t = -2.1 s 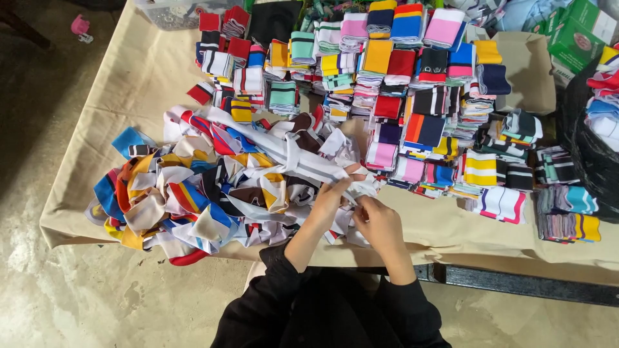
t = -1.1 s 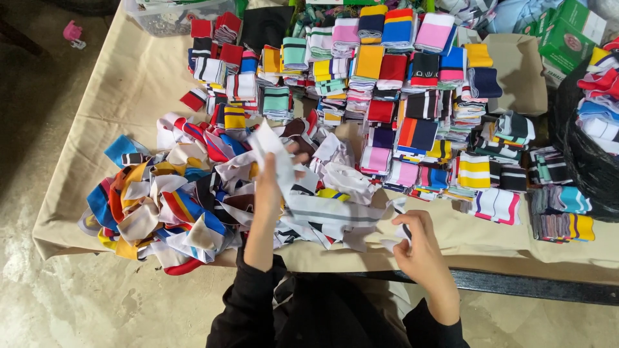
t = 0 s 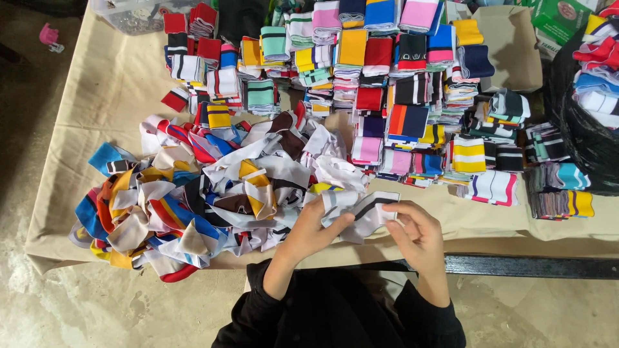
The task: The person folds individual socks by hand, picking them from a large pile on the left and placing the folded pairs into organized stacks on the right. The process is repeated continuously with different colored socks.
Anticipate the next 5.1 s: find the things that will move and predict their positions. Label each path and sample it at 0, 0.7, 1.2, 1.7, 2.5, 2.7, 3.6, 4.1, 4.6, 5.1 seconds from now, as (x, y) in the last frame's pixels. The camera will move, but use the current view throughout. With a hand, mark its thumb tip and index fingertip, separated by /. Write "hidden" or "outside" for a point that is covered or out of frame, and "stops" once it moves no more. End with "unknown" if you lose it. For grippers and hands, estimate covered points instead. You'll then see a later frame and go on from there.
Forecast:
white fabric strip with black stripe: (366, 213) (358, 214) (358, 202) (361, 211) (362, 212) (362, 210) (367, 187) (367, 193) (372, 189) (366, 200)
left hand: (353, 213)/(355, 199) (349, 211)/(361, 214) (363, 210)/(351, 221) (360, 213)/(358, 216) (360, 207)/(363, 199) (356, 207)/(358, 201) (368, 177)/(371, 171) (365, 179)/(368, 173) (354, 194)/(355, 160) (350, 189)/(358, 183)
right hand: (387, 219)/(381, 208) (368, 221)/(349, 214) (368, 210)/(373, 188) (368, 219)/(366, 221) (371, 210)/(365, 210) (373, 209)/(368, 212) (372, 199)/(374, 175) (372, 203)/(368, 195) (375, 191)/(366, 186) (384, 190)/(367, 193)

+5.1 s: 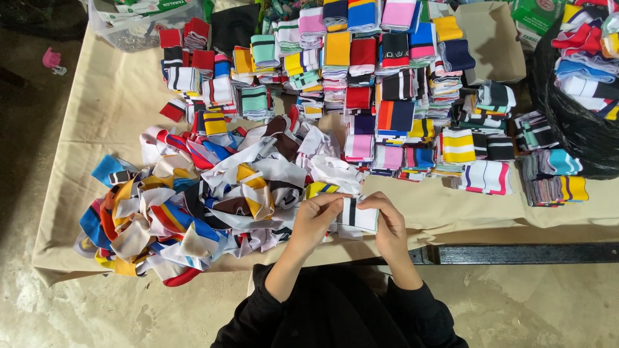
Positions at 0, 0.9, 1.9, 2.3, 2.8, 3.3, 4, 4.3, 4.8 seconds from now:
white fabric strip with black stripe: (357, 214) (360, 218) (357, 208) (356, 207) (353, 214) (350, 209) (349, 202) (348, 196) (345, 187)
left hand: (341, 203)/(348, 197) (345, 202)/(353, 208) (350, 203)/(353, 201) (353, 213)/(351, 208) (336, 208)/(347, 210) (332, 198)/(347, 200) (343, 200)/(350, 195) (342, 192)/(346, 188) (344, 185)/(337, 174)
right hand: (374, 203)/(357, 208) (373, 209)/(356, 204) (367, 213)/(359, 201) (365, 208)/(360, 210) (371, 207)/(359, 212) (370, 201)/(360, 211) (357, 210)/(361, 180) (353, 204)/(351, 191) (357, 186)/(352, 169)

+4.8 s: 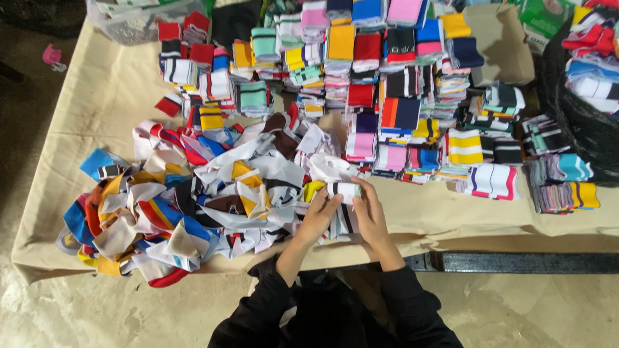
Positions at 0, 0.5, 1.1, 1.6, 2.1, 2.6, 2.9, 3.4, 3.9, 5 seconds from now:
white fabric strip with black stripe: (344, 194) (339, 193) (310, 179) (323, 187) (343, 188) (336, 182) (336, 182) (337, 183) (345, 195) (342, 196)
left hand: (344, 191)/(336, 180) (340, 187)/(331, 181) (269, 146)/(266, 137) (301, 171)/(306, 164) (337, 190)/(340, 189) (330, 182)/(333, 182) (331, 181)/(334, 180) (332, 184)/(335, 180) (337, 189)/(345, 186) (338, 194)/(341, 183)
right hand: (357, 193)/(352, 176) (344, 206)/(356, 173) (349, 212)/(350, 206) (378, 201)/(373, 187) (348, 194)/(346, 174) (343, 193)/(349, 187) (344, 190)/(350, 194) (348, 189)/(353, 193) (347, 193)/(348, 188) (357, 203)/(356, 177)

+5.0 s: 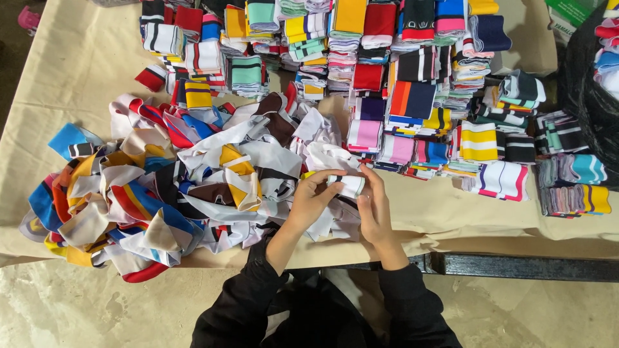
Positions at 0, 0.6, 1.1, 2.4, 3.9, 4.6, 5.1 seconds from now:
left hand: (342, 184)/(346, 173) (337, 185)/(345, 176) (337, 187)/(340, 169) (341, 186)/(347, 175) (332, 177)/(341, 166) (338, 183)/(335, 163) (349, 189)/(341, 166)
right hand: (362, 195)/(362, 167) (342, 197)/(353, 169) (351, 184)/(345, 185) (350, 193)/(348, 188) (363, 187)/(354, 166) (346, 190)/(343, 177) (363, 183)/(359, 181)

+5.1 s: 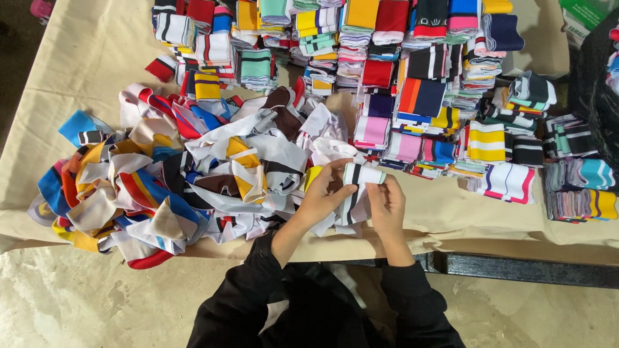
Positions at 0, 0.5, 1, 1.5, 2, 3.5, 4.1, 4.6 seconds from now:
white fabric strip with black stripe: (362, 180) (360, 190) (350, 184) (353, 184) (357, 191) (360, 185) (363, 179) (358, 185)
left hand: (356, 186)/(349, 163) (346, 175)/(354, 171) (354, 177)/(348, 168) (353, 182)/(356, 172) (346, 183)/(348, 163) (359, 185)/(360, 171) (361, 192)/(356, 171) (356, 186)/(352, 178)
right hand: (370, 181)/(367, 179) (372, 182)/(368, 180) (370, 189)/(360, 170) (358, 195)/(360, 174) (367, 184)/(358, 183) (370, 184)/(369, 182) (370, 184)/(379, 169) (374, 189)/(368, 168)

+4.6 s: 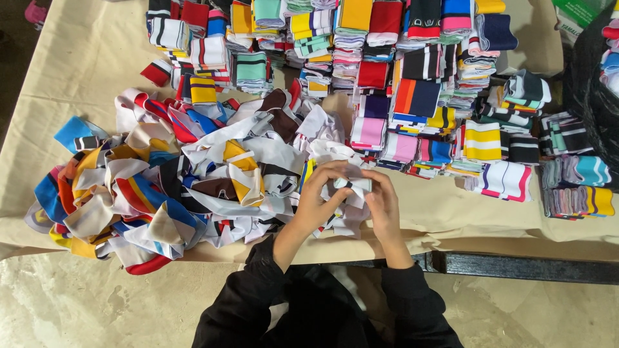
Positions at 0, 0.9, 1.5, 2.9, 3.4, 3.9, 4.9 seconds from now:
white fabric strip with black stripe: (353, 186) (356, 177) (355, 185) (350, 189) (347, 184) (354, 190) (354, 167)
left hand: (352, 187)/(347, 179) (352, 186)/(346, 180) (351, 184)/(349, 174) (345, 183)/(352, 170) (343, 185)/(351, 173) (330, 173)/(345, 162) (342, 168)/(342, 164)
right hand: (369, 189)/(364, 169) (362, 186)/(361, 184) (361, 188)/(360, 181) (371, 189)/(361, 169) (354, 192)/(362, 163) (364, 185)/(356, 183) (385, 185)/(384, 168)

